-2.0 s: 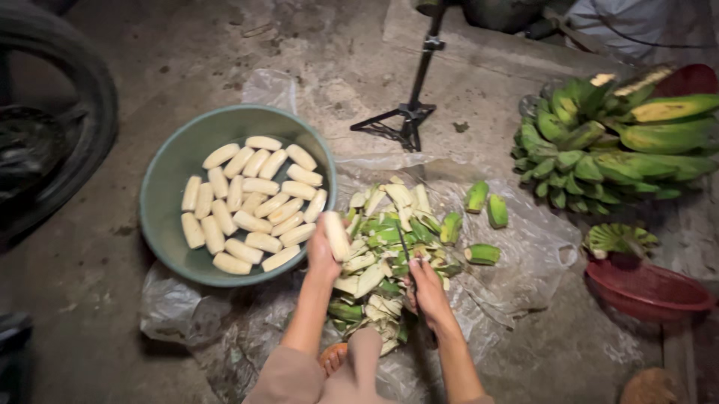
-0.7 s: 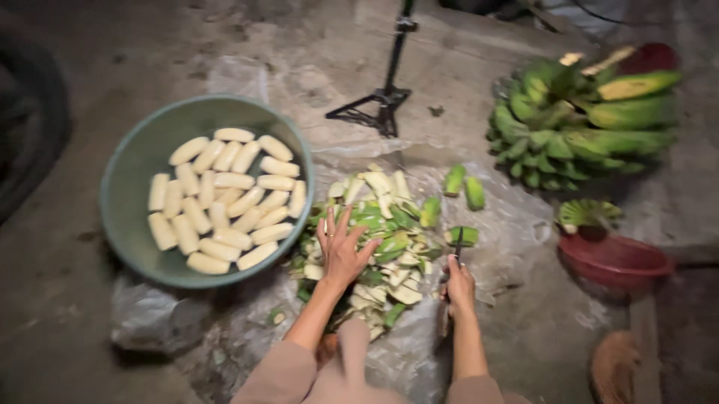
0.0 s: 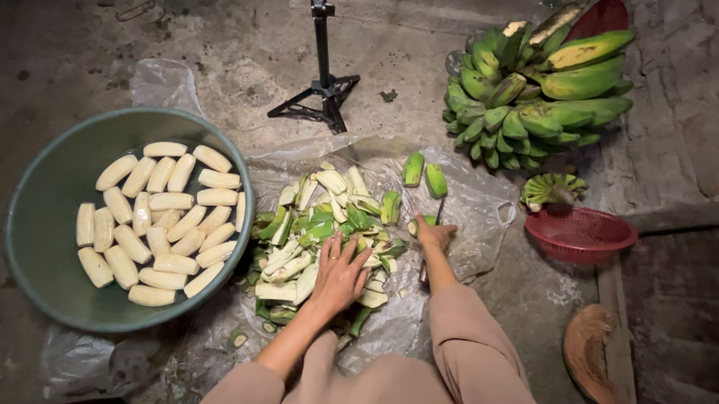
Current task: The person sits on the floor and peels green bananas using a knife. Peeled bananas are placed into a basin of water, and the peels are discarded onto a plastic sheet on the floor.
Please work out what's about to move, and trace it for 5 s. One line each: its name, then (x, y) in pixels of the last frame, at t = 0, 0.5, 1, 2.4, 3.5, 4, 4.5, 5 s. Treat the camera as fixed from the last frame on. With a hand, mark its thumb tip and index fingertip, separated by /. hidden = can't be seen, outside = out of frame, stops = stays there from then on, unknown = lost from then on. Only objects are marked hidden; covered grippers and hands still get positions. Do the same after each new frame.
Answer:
dark-bladed knife: (433, 233) (440, 257) (359, 267) (315, 273) (316, 264) (329, 263) (332, 301) (324, 285)
short banana with trimmed ends: (422, 224) (425, 240) (305, 253) (297, 249) (289, 252) (297, 261) (287, 248) (293, 250)
left hand: (367, 269)/(369, 249) (360, 259)/(353, 236) (286, 232)/(316, 235) (283, 235)/(299, 233) (293, 248)/(293, 230) (284, 252)/(294, 234) (261, 235)/(296, 231) (267, 235)/(300, 231)
right hand: (416, 216)/(460, 230) (430, 243)/(435, 243) (344, 267)/(339, 248) (312, 279)/(318, 253) (318, 270)/(316, 246) (335, 264)/(324, 257) (326, 280)/(325, 248) (322, 281)/(320, 256)

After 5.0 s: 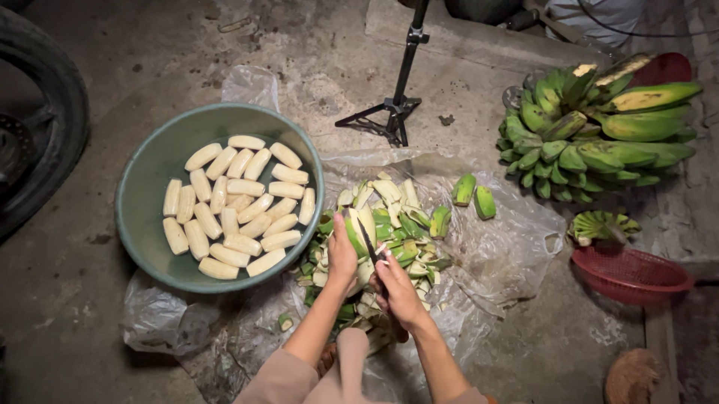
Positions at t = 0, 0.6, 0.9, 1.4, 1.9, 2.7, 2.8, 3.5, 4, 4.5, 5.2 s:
dark-bladed knife: (380, 269) (383, 261) (388, 262) (384, 268) (407, 241) (415, 242) (415, 244) (371, 260) (373, 255) (385, 262) (403, 247)
short banana with trimmed ends: (358, 232) (363, 233) (362, 232) (362, 232) (379, 247) (364, 249) (361, 246) (350, 237) (350, 236) (354, 237) (372, 252)
left hand: (335, 218)/(360, 220) (342, 218)/(361, 221) (338, 217)/(361, 217) (360, 219)/(359, 212) (377, 228)/(383, 224) (342, 213)/(366, 229) (338, 211)/(364, 225) (318, 211)/(345, 217) (320, 206)/(346, 220) (330, 206)/(351, 224) (368, 216)/(382, 234)
right hand: (380, 264)/(377, 244) (382, 256)/(378, 248) (396, 250)/(389, 257) (387, 257)/(380, 258) (382, 253)/(387, 238) (392, 248)/(394, 236) (392, 247)/(395, 233) (369, 266)/(375, 239) (371, 257)/(370, 241) (387, 259)/(378, 244) (381, 256)/(385, 251)

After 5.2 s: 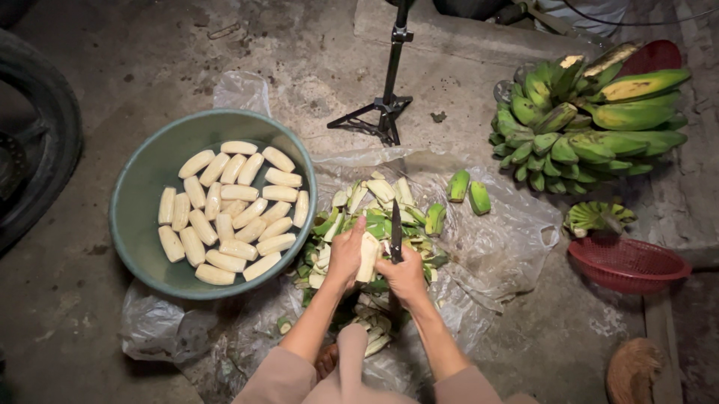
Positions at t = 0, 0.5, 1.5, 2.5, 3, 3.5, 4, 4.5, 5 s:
dark-bladed knife: (397, 249) (410, 248) (400, 241) (381, 235) (388, 237) (394, 242) (396, 236) (363, 253) (365, 254)
short banana with trimmed ends: (366, 256) (380, 244) (366, 237) (364, 230) (362, 229) (368, 239) (352, 233) stops
left hand: (361, 219)/(376, 237) (390, 248)/(380, 235) (371, 232)/(371, 228) (367, 228)/(361, 216) (366, 224)/(364, 213) (371, 232)/(371, 226) (343, 222)/(349, 214) stops
right hand: (375, 260)/(379, 254) (391, 248)/(399, 244) (372, 258)/(383, 237) (367, 250)/(378, 227) (370, 251)/(376, 236) (377, 247)/(377, 235) (393, 233)/(394, 216) (364, 253)/(371, 227) (369, 247)/(370, 227)

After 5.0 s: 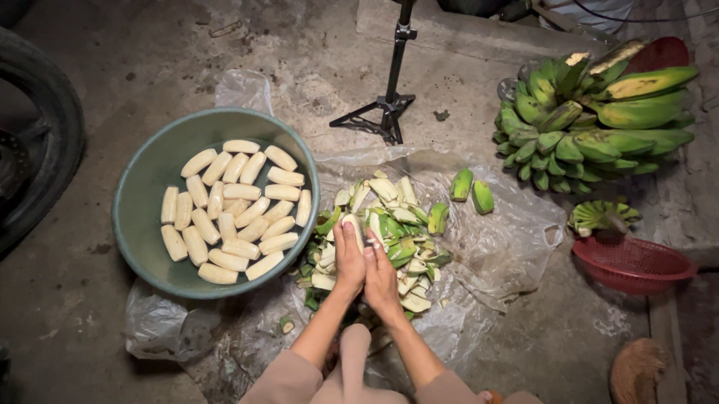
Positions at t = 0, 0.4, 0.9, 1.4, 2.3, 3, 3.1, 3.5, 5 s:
dark-bladed knife: (368, 254) (399, 241) (393, 236) (390, 236) (384, 241) (371, 263) (364, 268) (367, 260) (376, 246)
short banana with trimmed ends: (353, 233) (359, 239) (371, 241) (372, 244) (355, 241) (346, 237) (344, 235) (354, 241) (362, 248)
left hand: (345, 227)/(352, 219) (349, 221)/(359, 216) (366, 226)/(366, 227) (363, 225)/(366, 229) (339, 217)/(357, 224) (326, 212)/(345, 219) (325, 213)/(343, 221) (338, 213)/(357, 225) (359, 222)/(373, 231)
right hand: (372, 246)/(373, 227) (377, 242)/(386, 223) (376, 246)/(374, 236) (375, 243)/(373, 234) (368, 257)/(369, 248) (371, 272)/(370, 246) (362, 276)/(363, 248) (366, 269)/(366, 244) (377, 256)/(382, 227)

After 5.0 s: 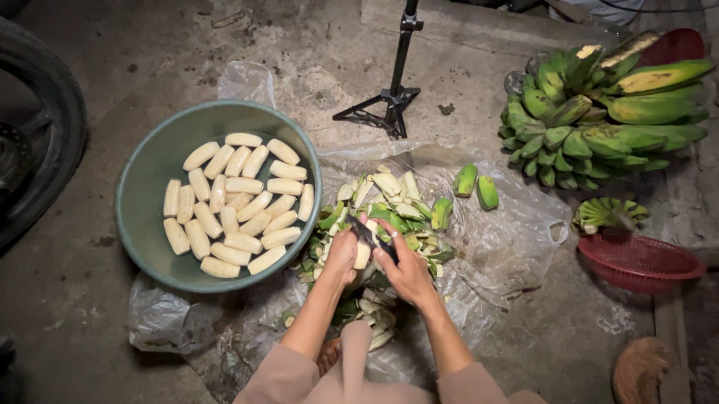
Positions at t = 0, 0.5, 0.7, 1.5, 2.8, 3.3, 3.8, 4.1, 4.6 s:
dark-bladed knife: (377, 242) (377, 256) (367, 252) (394, 248) (492, 200) (493, 206) (418, 247) (392, 254) (359, 263)
short green banana with trimmed ends: (486, 192) (486, 192) (486, 192) (486, 192) (494, 188) (487, 198) (402, 219) (361, 241) (345, 235)
left hand: (361, 219)/(374, 227) (349, 215)/(361, 223) (350, 218)/(363, 226) (333, 221)/(297, 200) (339, 209)/(314, 192) (341, 207)/(318, 191) (357, 208)/(345, 197) (358, 210)/(374, 225) (329, 205)/(348, 217)
right hand: (378, 253)/(384, 223) (377, 263)/(380, 233) (369, 262)/(377, 232) (377, 244)/(381, 260) (483, 203)/(499, 199) (480, 203)/(491, 214) (408, 228)/(409, 235) (376, 252)/(376, 239) (359, 271)/(367, 241)

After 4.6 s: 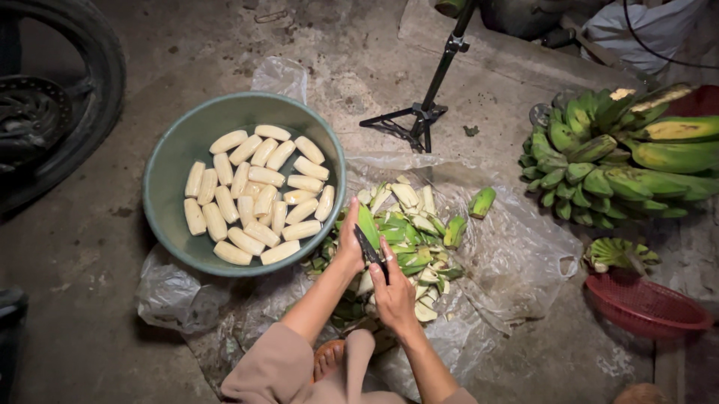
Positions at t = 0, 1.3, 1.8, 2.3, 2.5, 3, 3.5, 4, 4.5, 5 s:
dark-bladed knife: (374, 259) (382, 250) (384, 245) (385, 241) (386, 241) (384, 237) (385, 253) (387, 248) (393, 247) (386, 253)
left hand: (351, 200)/(366, 214) (353, 205)/(363, 209) (357, 206)/(363, 208) (363, 211)/(367, 208) (362, 211)/(366, 205) (366, 211)/(366, 202) (378, 222)/(373, 203) (372, 218)/(370, 202) (367, 206)/(373, 198) (349, 197)/(366, 198)
right hand: (374, 266)/(385, 239) (380, 253)/(383, 234) (381, 249)/(387, 231) (384, 243)/(387, 224) (384, 245)/(386, 224) (384, 242)/(387, 223) (390, 247)/(387, 229) (394, 246)/(387, 228) (403, 232)/(389, 232) (393, 245)/(383, 228)

